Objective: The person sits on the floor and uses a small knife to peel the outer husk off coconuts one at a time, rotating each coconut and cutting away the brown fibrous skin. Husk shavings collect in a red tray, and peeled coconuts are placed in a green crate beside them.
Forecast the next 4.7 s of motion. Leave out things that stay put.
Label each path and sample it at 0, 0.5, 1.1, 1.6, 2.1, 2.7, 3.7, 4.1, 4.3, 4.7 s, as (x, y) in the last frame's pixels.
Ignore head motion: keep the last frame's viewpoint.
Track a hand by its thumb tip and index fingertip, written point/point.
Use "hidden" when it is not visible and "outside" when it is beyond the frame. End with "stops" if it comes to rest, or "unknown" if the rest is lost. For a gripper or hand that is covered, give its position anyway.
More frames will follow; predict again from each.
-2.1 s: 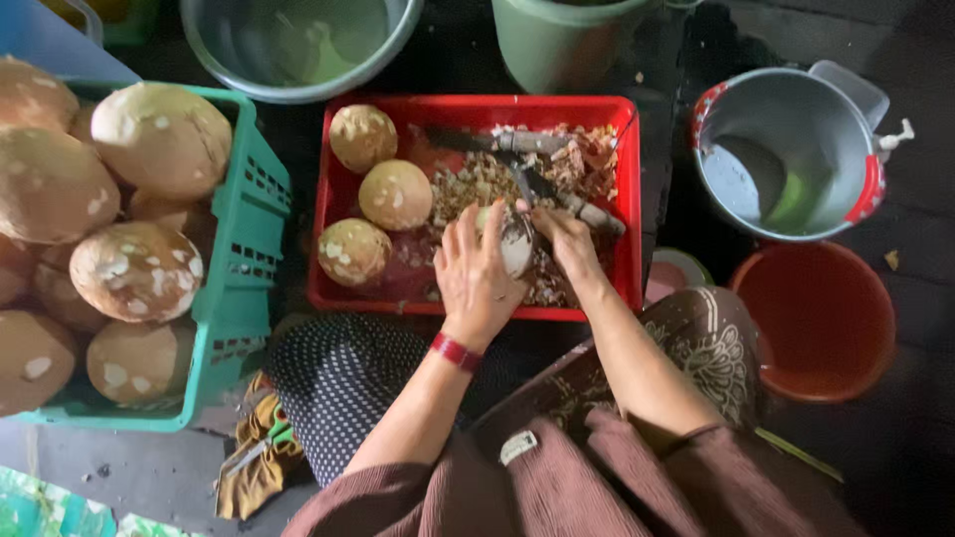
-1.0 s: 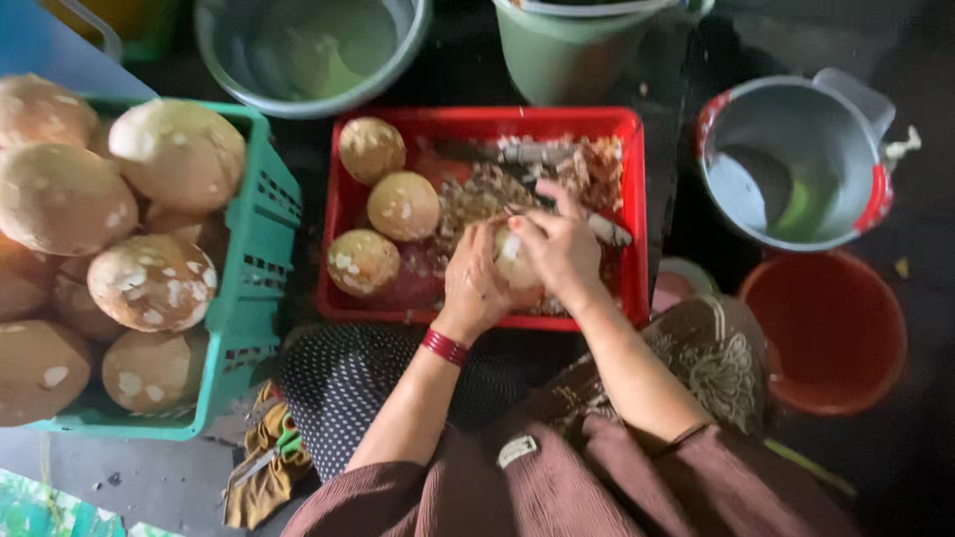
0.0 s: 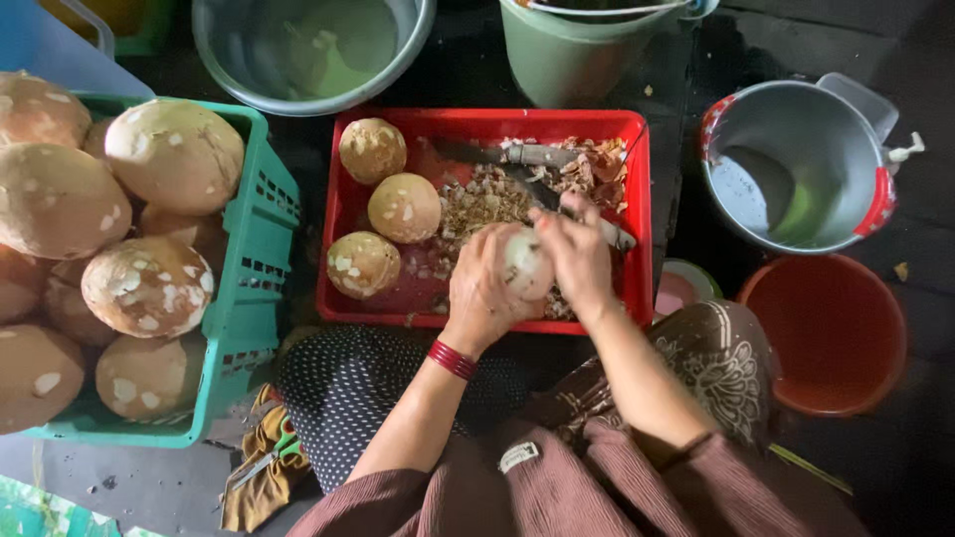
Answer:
white peeled coconut: (519, 265) (523, 269) (522, 260) (510, 267) (501, 262) (515, 269) (503, 277) (502, 272) (517, 263) (506, 258)
small dark peeling knife: (548, 201) (521, 213) (554, 194) (497, 232) (539, 197) (544, 199) (484, 229) (515, 212) (537, 200) (541, 197)
left hand: (535, 303)/(514, 235) (548, 302)/(512, 232) (541, 298)/(498, 215) (544, 275)/(522, 229) (548, 307)/(472, 246) (533, 311)/(524, 224) (536, 287)/(505, 230) (538, 288)/(506, 227) (536, 302)/(522, 234) (527, 294)/(483, 224)
right hand: (532, 233)/(524, 232) (537, 240)/(541, 226) (556, 222)/(541, 221) (538, 248)/(536, 232) (559, 228)/(542, 225) (547, 223)/(529, 226) (518, 243)/(516, 226) (527, 234)/(525, 226) (545, 225)/(525, 221) (559, 219)/(533, 217)

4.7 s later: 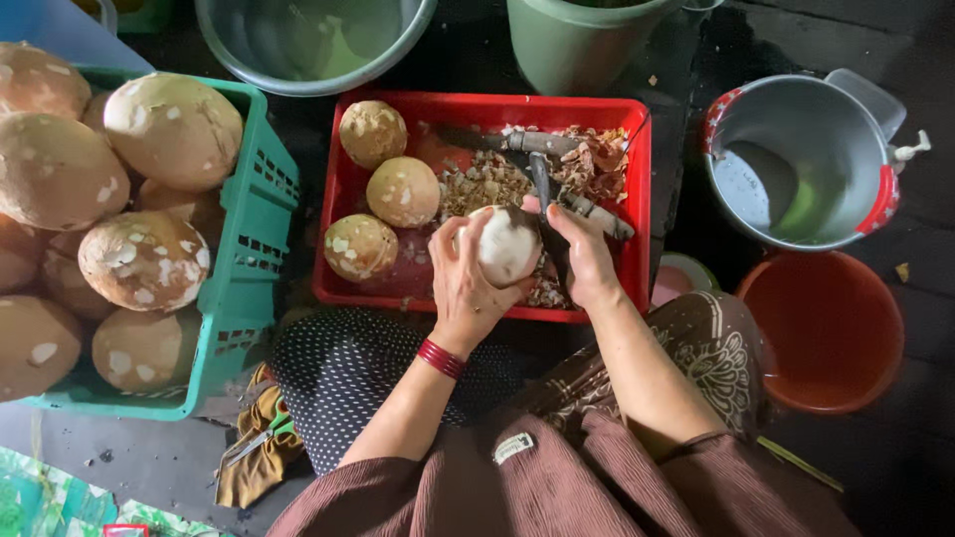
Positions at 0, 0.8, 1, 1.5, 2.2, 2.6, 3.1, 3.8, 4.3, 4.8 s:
small dark peeling knife: (542, 186) (532, 189) (519, 212) (526, 194) (522, 186) (515, 215) (515, 192) (521, 194) (539, 187) (520, 196)
left hand: (524, 283)/(482, 211) (535, 279)/(509, 211) (533, 283)/(508, 211) (536, 285)/(510, 213) (531, 291)/(513, 220) (530, 267)/(502, 202) (531, 271)/(503, 224) (535, 281)/(508, 218) (537, 286)/(511, 213) (533, 275)/(498, 215)
right hand: (559, 209)/(533, 206) (542, 212)/(526, 207) (531, 228)/(524, 225) (536, 220)/(529, 212) (536, 218)/(528, 213) (540, 226)/(535, 229) (532, 222)/(526, 214) (530, 218)/(526, 210) (535, 216)/(525, 210) (527, 227)/(526, 227)

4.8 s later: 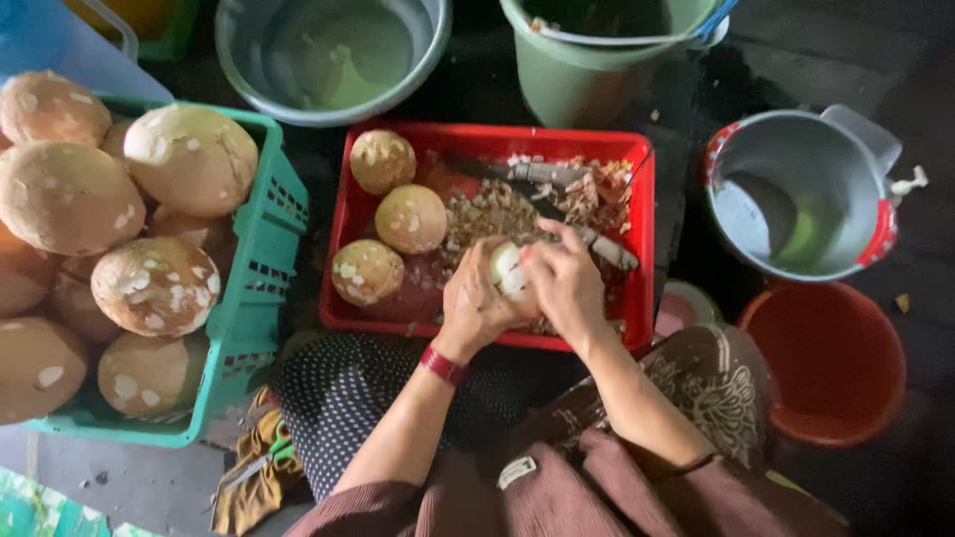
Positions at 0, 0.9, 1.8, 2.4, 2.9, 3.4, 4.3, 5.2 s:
white peeled coconut: (509, 274) (508, 287) (509, 284) (524, 281) (511, 266) (515, 270) (514, 268) (526, 283)
small dark peeling knife: (524, 222) (489, 238) (498, 244) (537, 224) (486, 261) (526, 214) hidden (536, 221)
left hand: (536, 300)/(502, 241) (544, 310)/(514, 238) (536, 298)/(515, 238) (529, 316)/(518, 244) (538, 275)/(520, 223) (536, 306)/(513, 238) (542, 295)/(517, 229) (537, 315)/(533, 240)
right hand: (530, 253)/(529, 252) (530, 247)/(536, 232) (539, 252)/(541, 255) (542, 248)/(532, 245) (536, 251)/(538, 249) (537, 244)/(527, 241) (534, 256)/(532, 238) (544, 240)/(531, 246)

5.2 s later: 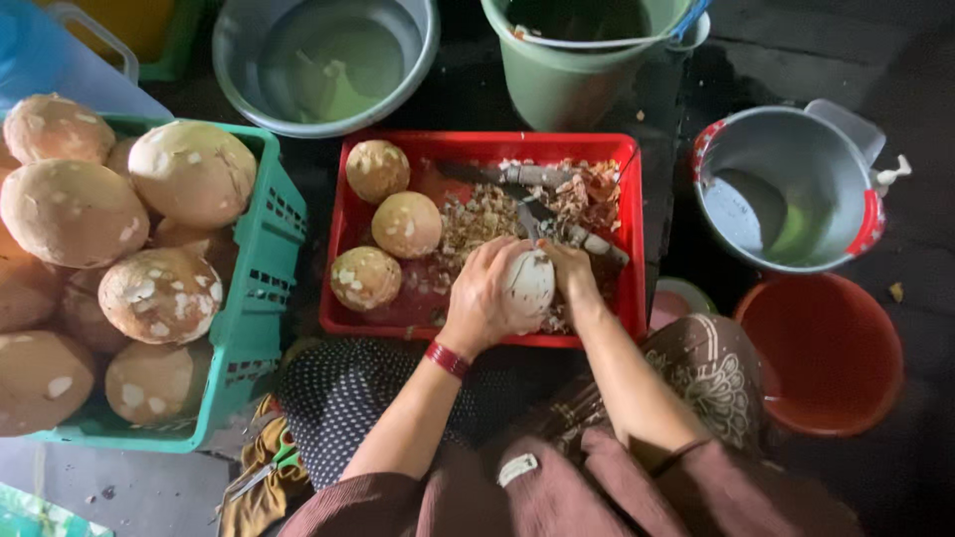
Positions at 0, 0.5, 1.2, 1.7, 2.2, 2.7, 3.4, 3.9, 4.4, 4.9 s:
white peeled coconut: (522, 283) (515, 270) (519, 271) (514, 266) (502, 284) (508, 273) (507, 271) (517, 267) stops
small dark peeling knife: (530, 224) (522, 223) (551, 208) (485, 248) (547, 213) (556, 208) (551, 209) (548, 210) (538, 210) (547, 213)
left hand: (535, 315)/(527, 241) (537, 298)/(509, 238) (546, 305)/(520, 237) (537, 278)/(519, 229) (530, 325)/(459, 242) (518, 324)/(490, 236) (527, 285)/(502, 235) (537, 302)/(513, 226) (536, 307)/(512, 233) (539, 313)/(512, 237)
right hand: (538, 241)/(527, 248) (535, 246)/(532, 242) (546, 239)/(536, 238) (532, 256)/(532, 247) (558, 235)/(541, 237) (562, 238)/(545, 235) (515, 253)/(518, 248) (552, 239)/(536, 233) (541, 246)/(531, 240) (555, 235)/(537, 234)

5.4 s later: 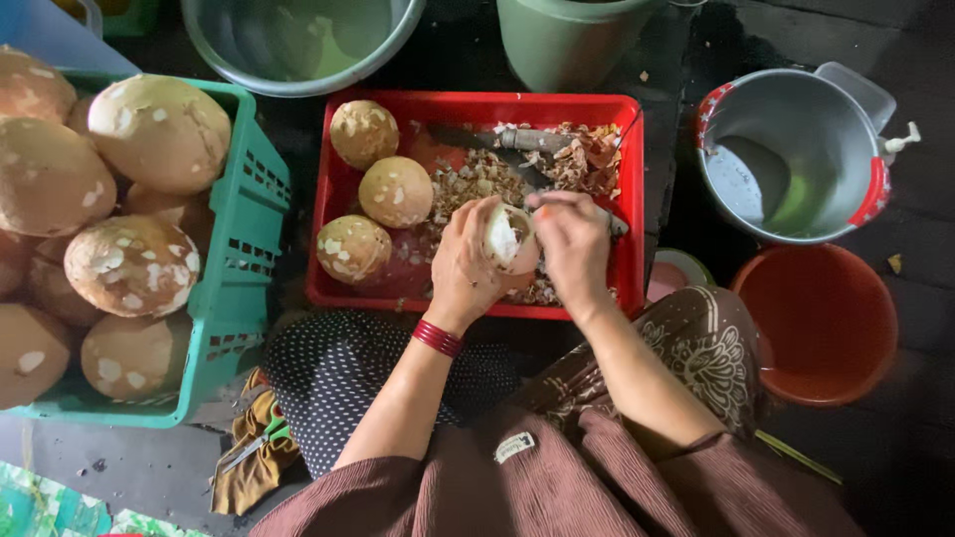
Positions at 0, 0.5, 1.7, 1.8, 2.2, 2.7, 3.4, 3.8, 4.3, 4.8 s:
white peeled coconut: (506, 240) (504, 244) (447, 196) (446, 205) (453, 203) (441, 202) (443, 213) (451, 219) (448, 209) (514, 243)
large knife with pale handle: (597, 216) (597, 216) (508, 188) (470, 191) (441, 265) (414, 248) (444, 251) (448, 250) (463, 241) (477, 199)
left hand: (524, 284)/(493, 204) (524, 280)/(493, 208) (366, 207)/(391, 169) (387, 196)/(441, 168) (396, 198)/(449, 171) (384, 204)/(438, 175) (390, 183)/(446, 179) (394, 188)/(446, 176) (391, 201)/(425, 180) (495, 220)/(505, 198)
right hand: (533, 211)/(527, 206) (529, 218)/(530, 207) (557, 241)/(577, 204) (541, 245)/(553, 232) (503, 276)/(516, 270) (485, 276)/(495, 279) (510, 280)/(516, 279) (498, 278)/(512, 288) (510, 247)/(521, 245) (535, 268)/(513, 206)

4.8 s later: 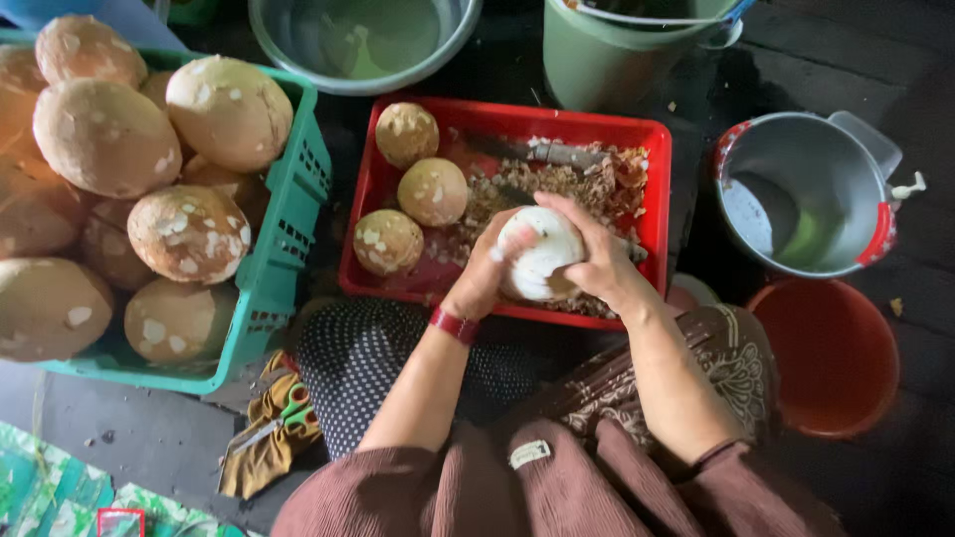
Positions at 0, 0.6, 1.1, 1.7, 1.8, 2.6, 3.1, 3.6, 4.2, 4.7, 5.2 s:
white peeled coconut: (539, 252) (533, 252) (484, 225) (487, 276) (472, 276) (476, 240) (480, 203) (498, 208) (494, 200) (486, 180) (401, 52)
large knife with gray handle: (534, 151) (534, 151) (534, 151) (534, 151) (534, 151) (550, 156) (572, 163) (581, 202) (582, 179) (587, 214) (602, 152)
coconut piece with yellow sprout: hidden hidden (551, 188) (526, 168) stops
curved white coconut piece: hidden hidden hidden (561, 246) (583, 217) (545, 242) stops
left hand: (525, 227)/(532, 208) (505, 274)/(517, 210) (452, 223)/(457, 176) (494, 282)/(504, 246) (477, 282)/(492, 248) (468, 369)/(607, 182) (423, 196)/(475, 131) (468, 180)/(494, 158) (462, 167)/(493, 154) (463, 150)/(481, 138) (501, 162)/(508, 112)
right hand: (557, 278)/(541, 216) (571, 263)/(534, 212) (561, 217)/(547, 191) (559, 263)/(539, 227) (572, 234)/(563, 198) (586, 193)/(575, 165) (589, 203)/(586, 200) (564, 212)/(559, 206) (551, 210)/(553, 216) (533, 236)/(546, 237) (579, 190)/(597, 199)

